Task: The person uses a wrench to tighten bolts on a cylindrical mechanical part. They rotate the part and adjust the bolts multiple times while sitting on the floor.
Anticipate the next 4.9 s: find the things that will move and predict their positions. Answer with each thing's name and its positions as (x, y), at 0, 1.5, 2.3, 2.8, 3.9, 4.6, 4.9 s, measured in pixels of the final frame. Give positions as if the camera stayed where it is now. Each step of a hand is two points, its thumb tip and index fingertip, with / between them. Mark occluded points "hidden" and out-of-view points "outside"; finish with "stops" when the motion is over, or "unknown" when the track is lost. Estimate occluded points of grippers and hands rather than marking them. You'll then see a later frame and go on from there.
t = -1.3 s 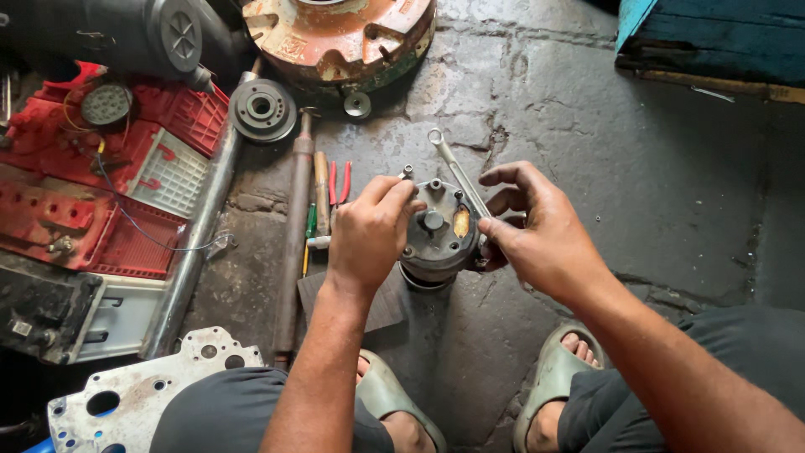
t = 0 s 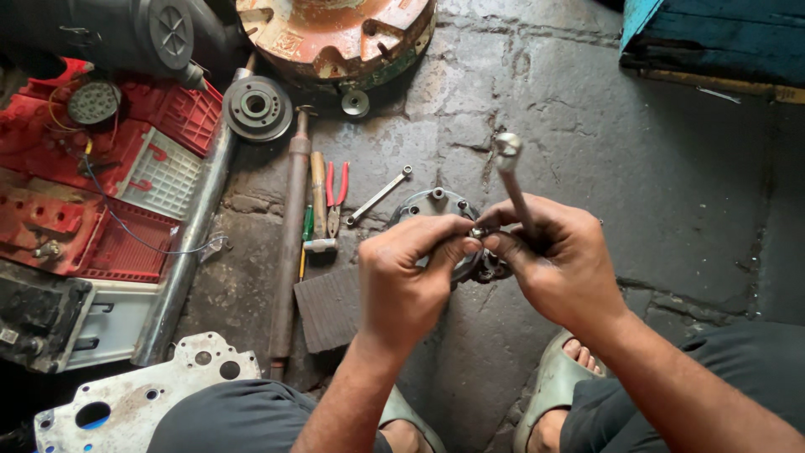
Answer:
long silver ring wrench: (523, 211) (509, 208) (517, 198) (510, 206) (510, 214) stops
left hand: (468, 236)/(466, 220) (473, 232)/(473, 220) (473, 229)/(474, 216) (465, 223)/(460, 210) (467, 237)/(424, 175) stops
right hand: (487, 239)/(483, 226) (496, 222)/(494, 241) (493, 220)/(494, 180) (499, 213)/(495, 211) (492, 221)/(495, 243) stops

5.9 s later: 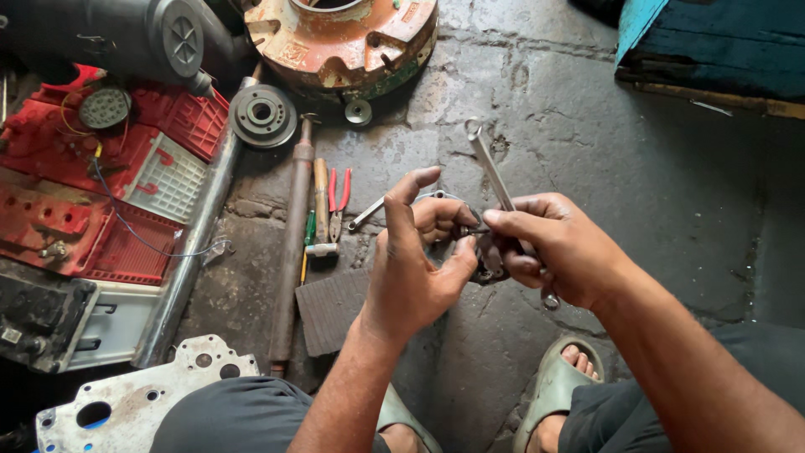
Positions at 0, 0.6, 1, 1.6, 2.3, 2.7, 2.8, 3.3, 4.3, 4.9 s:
long silver ring wrench: (511, 211) (508, 213) (513, 205) (638, 325) (608, 318) (597, 304) stops
small metal bolt: (475, 230) (471, 230) (466, 236) hidden hidden hidden hidden (536, 186) (523, 220) (517, 223)
left hand: (469, 238)/(427, 171) (471, 239)/(434, 175) (471, 240)/(440, 178) (465, 203)/(441, 191) (458, 201)/(437, 195) (462, 200)/(443, 192) (463, 202)/(445, 192) (501, 199)/(497, 169) (510, 232)/(508, 214) (508, 234)/(506, 217)
right hand: (492, 221)/(490, 234) (488, 216)/(489, 238) (483, 234)/(489, 234) (615, 305)/(619, 310) (624, 319)/(628, 322) (626, 278)/(639, 281) (632, 243)/(637, 250) (551, 194)/(544, 179) (539, 202)/(537, 241) (531, 216)/(530, 241)

